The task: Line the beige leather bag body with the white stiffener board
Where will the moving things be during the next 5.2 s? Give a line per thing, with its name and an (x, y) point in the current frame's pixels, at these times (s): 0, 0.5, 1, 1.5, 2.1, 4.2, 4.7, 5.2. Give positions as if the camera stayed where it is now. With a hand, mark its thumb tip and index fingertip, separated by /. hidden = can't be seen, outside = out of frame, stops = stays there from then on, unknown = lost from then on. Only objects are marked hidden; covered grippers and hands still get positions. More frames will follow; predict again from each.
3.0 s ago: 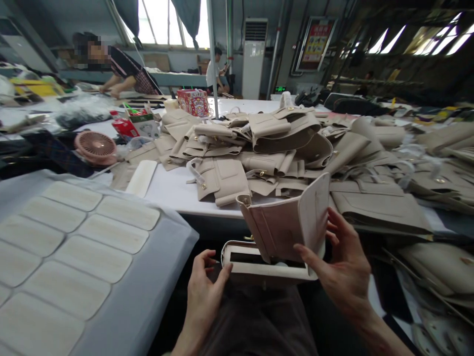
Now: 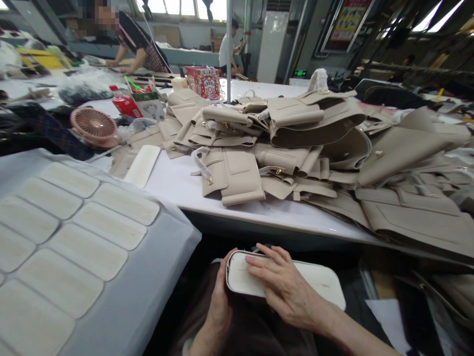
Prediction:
white stiffener board: (284, 281) (285, 280) (287, 283) (289, 281) (290, 280) (299, 279) (294, 280) (288, 277)
beige leather bag body: (274, 303) (282, 299) (285, 303) (286, 302) (285, 299) (296, 268) (292, 269) (286, 267)
left hand: (223, 259)/(235, 251) (224, 261)/(234, 251) (226, 262)/(235, 251) (232, 260)/(239, 251) (237, 260)/(239, 250) (351, 333)/(353, 301) (357, 317)/(349, 305) (342, 294)/(345, 299)
right hand: (269, 286)/(246, 273) (248, 281)/(239, 269) stops

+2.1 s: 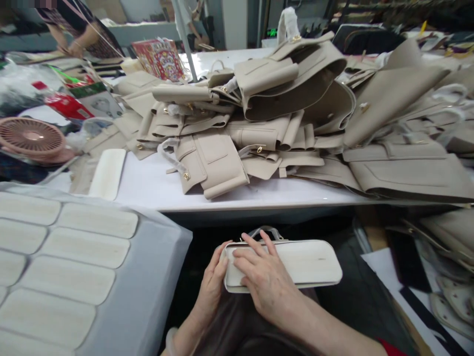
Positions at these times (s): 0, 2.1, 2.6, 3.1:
beige leather bag body: (280, 285) (288, 252) (283, 254) (276, 253)
left hand: (225, 256)/(229, 244) (349, 304)/(348, 271) (353, 288)/(345, 276) (336, 268)/(341, 271)

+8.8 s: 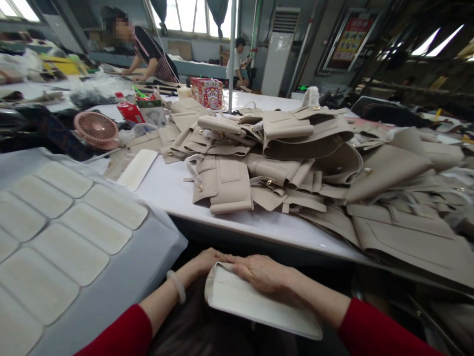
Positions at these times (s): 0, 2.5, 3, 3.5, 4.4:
white stiffener board: (263, 303) (268, 312) (265, 312) (265, 309) (258, 300)
beige leather bag body: (261, 309) (268, 298) (267, 298) (266, 299) (256, 306)
left hand: (235, 256)/(227, 269) (305, 331)/(299, 340) (305, 337)/(297, 342) (266, 332)/(260, 336) (233, 338)/(241, 317)

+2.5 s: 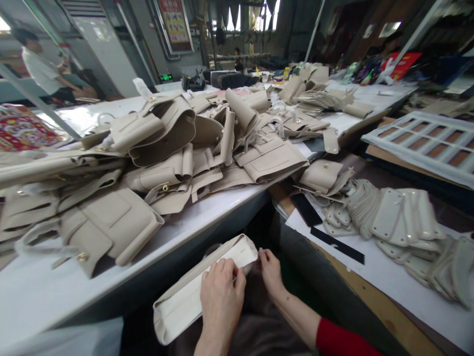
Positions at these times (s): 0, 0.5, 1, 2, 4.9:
white stiffener board: (207, 289) (204, 291) (202, 291) (198, 289) (220, 270)
beige leather bag body: (203, 279) (201, 281) (199, 283) (199, 295) (209, 265)
left hand: (237, 269)/(237, 279) (236, 274)/(235, 281) (208, 304)/(207, 312) (198, 337)/(198, 314) (244, 255)/(260, 252)

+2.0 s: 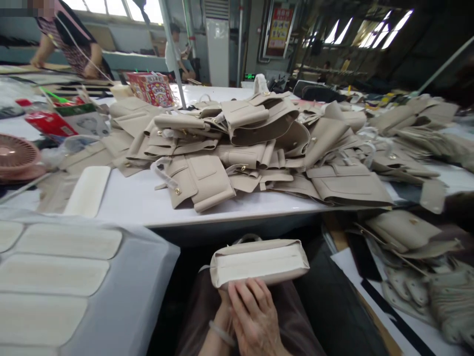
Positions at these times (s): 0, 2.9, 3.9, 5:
white stiffener board: (260, 264) (279, 261) (277, 258) (284, 261)
beige leather bag body: (260, 269) (270, 251) (270, 249) (283, 264)
yellow notched scraper tool: hidden hidden (324, 289) (344, 276)
left hand: (249, 302)/(251, 284) (308, 261)/(321, 268) (312, 260)/(321, 262) (305, 239)/(303, 239)

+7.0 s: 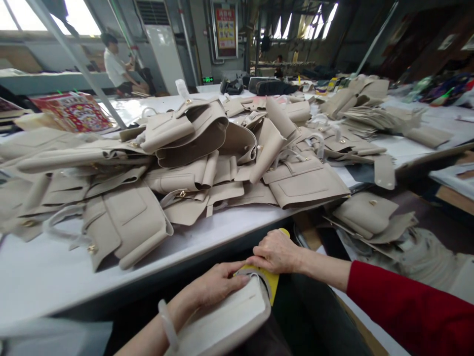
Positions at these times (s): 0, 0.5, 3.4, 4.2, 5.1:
white stiffener board: (221, 316) (220, 322) (196, 339) stops
beige leather bag body: (225, 330) (225, 336) (194, 355) stops
yellow notched scraper tool: (269, 267) (269, 271) (129, 327) (149, 340) outside
left hand: (249, 280)/(257, 264) (249, 279)/(255, 277) (104, 346)/(124, 323) outside/(133, 343) unknown
right hand: (248, 260)/(263, 258) (246, 262)/(262, 262) outside/(127, 327) outside/(149, 329) outside

